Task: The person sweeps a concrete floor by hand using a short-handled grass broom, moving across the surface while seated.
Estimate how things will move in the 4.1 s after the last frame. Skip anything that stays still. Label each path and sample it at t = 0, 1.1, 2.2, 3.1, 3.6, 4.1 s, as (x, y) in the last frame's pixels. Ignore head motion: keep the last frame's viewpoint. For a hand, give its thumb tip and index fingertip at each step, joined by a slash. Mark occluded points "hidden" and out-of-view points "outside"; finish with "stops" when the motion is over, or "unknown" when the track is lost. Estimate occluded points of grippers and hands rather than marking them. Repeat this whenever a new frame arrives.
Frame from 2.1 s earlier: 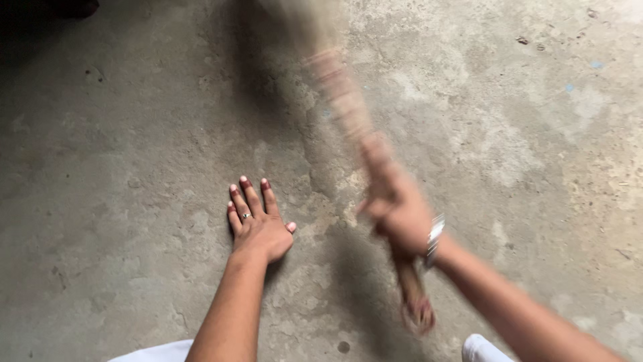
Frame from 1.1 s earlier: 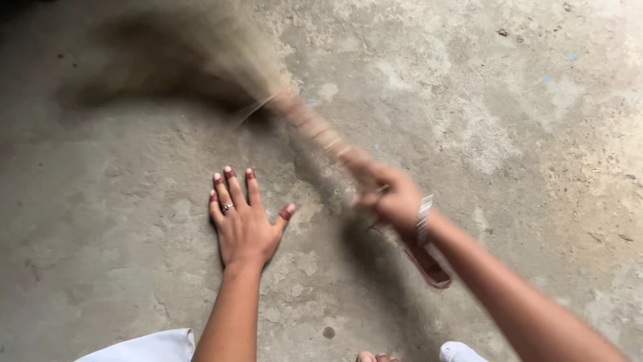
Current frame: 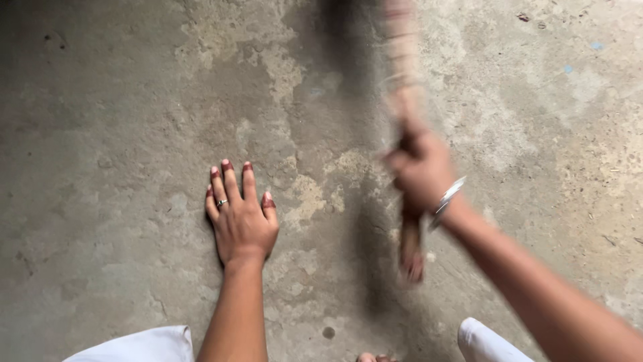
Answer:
short-handled grass broom: (400, 20) (249, 162) (528, 13) outside (404, 38) (236, 192)
left hand: (265, 197)/(243, 166) (265, 194)/(242, 163) (268, 198)/(243, 167) (268, 199)/(243, 167) (268, 199)/(242, 166) (202, 159)/(139, 148)
right hand: (394, 161)/(397, 110) (362, 216)/(344, 206) (488, 147)/(493, 98) (417, 160)/(416, 114) (426, 156)/(415, 127) (366, 256)/(339, 232)

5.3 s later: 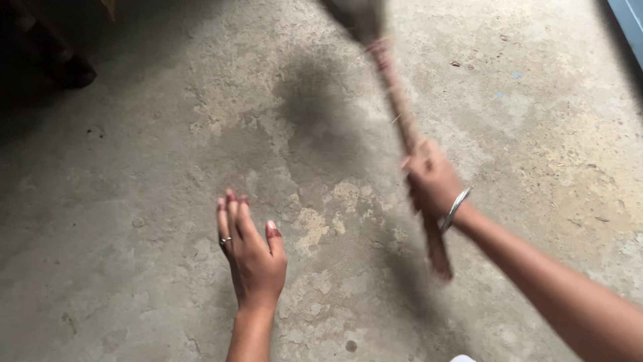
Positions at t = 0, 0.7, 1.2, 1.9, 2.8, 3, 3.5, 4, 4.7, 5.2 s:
short-handled grass broom: (379, 52) (417, 83) (299, 157) (197, 282) (273, 187) (363, 107) (229, 234) (254, 153) (293, 127) (352, 112)
left hand: (269, 224)/(242, 201) (264, 236)/(261, 222) (261, 244)/(261, 227) (271, 251)/(264, 224) (275, 245)/(253, 218) (275, 247)/(251, 218) (274, 246)/(251, 217) (274, 246)/(250, 219) (268, 248)/(259, 251) (269, 249)/(262, 252)
right hand: (405, 167)/(409, 156) (408, 153)/(412, 153) (357, 208)/(354, 208) (296, 303)/(281, 287) (342, 236)/(334, 224) (369, 183)/(374, 176) (325, 273)/(311, 252) (325, 245)/(331, 230) (341, 222)/(341, 208) (377, 169)/(376, 173)

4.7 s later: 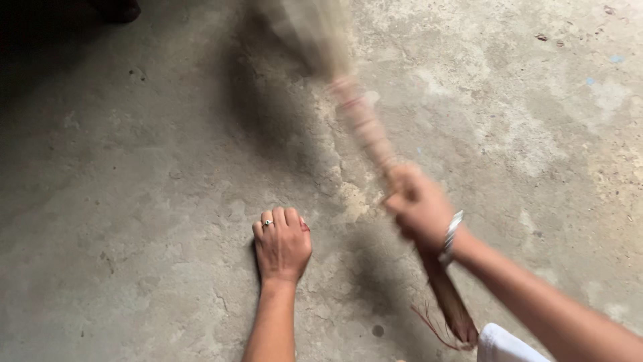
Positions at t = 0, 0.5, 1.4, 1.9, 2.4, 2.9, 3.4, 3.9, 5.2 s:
short-handled grass broom: (346, 92) (414, 81) (462, 72) (307, 152) (305, 99) (456, 64) (253, 175) (347, 88) (438, 73)
left hand: (301, 219)/(292, 221) (302, 221)/(295, 223) (305, 219)/(294, 219) (309, 222)/(294, 221) (309, 222)/(295, 220) (311, 220)/(293, 222) (307, 221)/(296, 221) (315, 217)/(293, 221) (308, 218)/(294, 218)
right hand: (385, 204)/(386, 189) (432, 151)/(429, 154) (436, 144)/(441, 144) (377, 205)/(368, 194) (359, 204)/(354, 199) (449, 128)/(448, 133) (335, 230)/(327, 203) (377, 182)/(376, 185) (443, 145)/(444, 141)

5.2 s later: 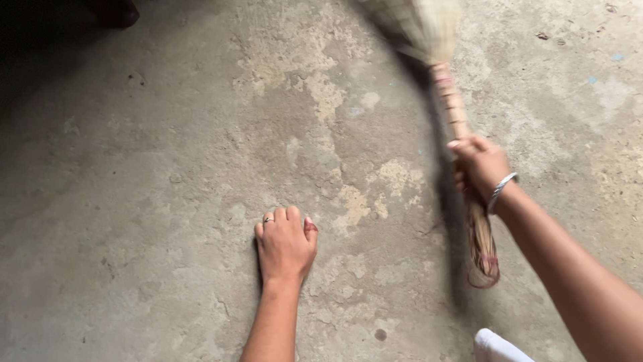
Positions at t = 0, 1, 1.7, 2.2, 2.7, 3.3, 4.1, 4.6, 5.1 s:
short-handled grass broom: (440, 73) (442, 50) (511, 55) (256, 200) (371, 69) (438, 58) (455, 47) (251, 185) (332, 84)
left hand: (309, 220)/(295, 220) (305, 234)/(295, 229) (302, 229)/(288, 206) (303, 225)/(287, 195) stops
right hand: (445, 147)/(447, 142) (435, 140)/(435, 141) (477, 125)/(482, 125) (359, 241)/(343, 216) (373, 186)/(387, 170) (412, 140)/(414, 141) (434, 118)/(432, 125) (350, 225)/(344, 214) (350, 194)/(349, 194)

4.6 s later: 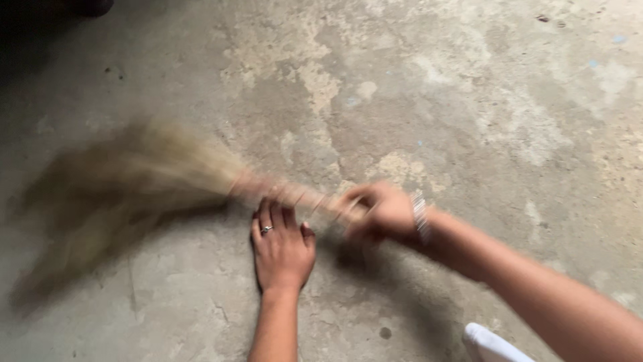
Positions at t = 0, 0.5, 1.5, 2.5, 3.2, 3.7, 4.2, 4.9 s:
short-handled grass broom: (246, 185) (330, 75) (205, 240) (320, 114) (260, 156) (278, 77) (407, 48) (347, 75)
left hand: (308, 227)/(283, 193) (304, 224)/(284, 192) (301, 222)/(283, 192) (290, 230)/(285, 201) (290, 231)/(287, 205) (309, 221)/(289, 188) stops
right hand: (352, 224)/(345, 212) (352, 192)/(351, 191) (342, 261)/(318, 224) (396, 188)/(384, 171) (360, 209)/(346, 188) (356, 203)/(351, 183) (414, 132)/(415, 134) (393, 169)/(390, 163)

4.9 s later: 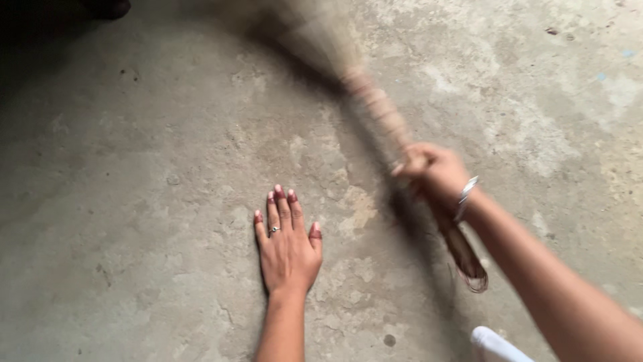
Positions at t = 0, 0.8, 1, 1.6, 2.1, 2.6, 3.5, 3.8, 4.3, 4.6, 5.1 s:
short-handled grass broom: (357, 82) (410, 51) (432, 32) (404, 48) (218, 212) (440, 26) (257, 117) (312, 129) (245, 184) (440, 83) (293, 231)
left hand: (315, 225)/(288, 191) (315, 227)/(287, 192) (315, 226)/(287, 191) (315, 225)/(287, 191) (311, 225)/(285, 191) (314, 227)/(286, 191) (313, 224)/(286, 192) (312, 228)/(288, 195) (333, 154)/(314, 118) (281, 195)/(270, 162) (290, 157)/(280, 114)
right hand: (399, 176)/(397, 170) (415, 144)/(414, 144) (397, 141)/(401, 139) (414, 134)/(415, 139) (343, 240)/(316, 207) (422, 150)/(441, 110) (368, 221)/(339, 185) (409, 211)/(377, 170) (394, 248)/(354, 237) (483, 187)/(463, 153) (434, 262)/(399, 254)

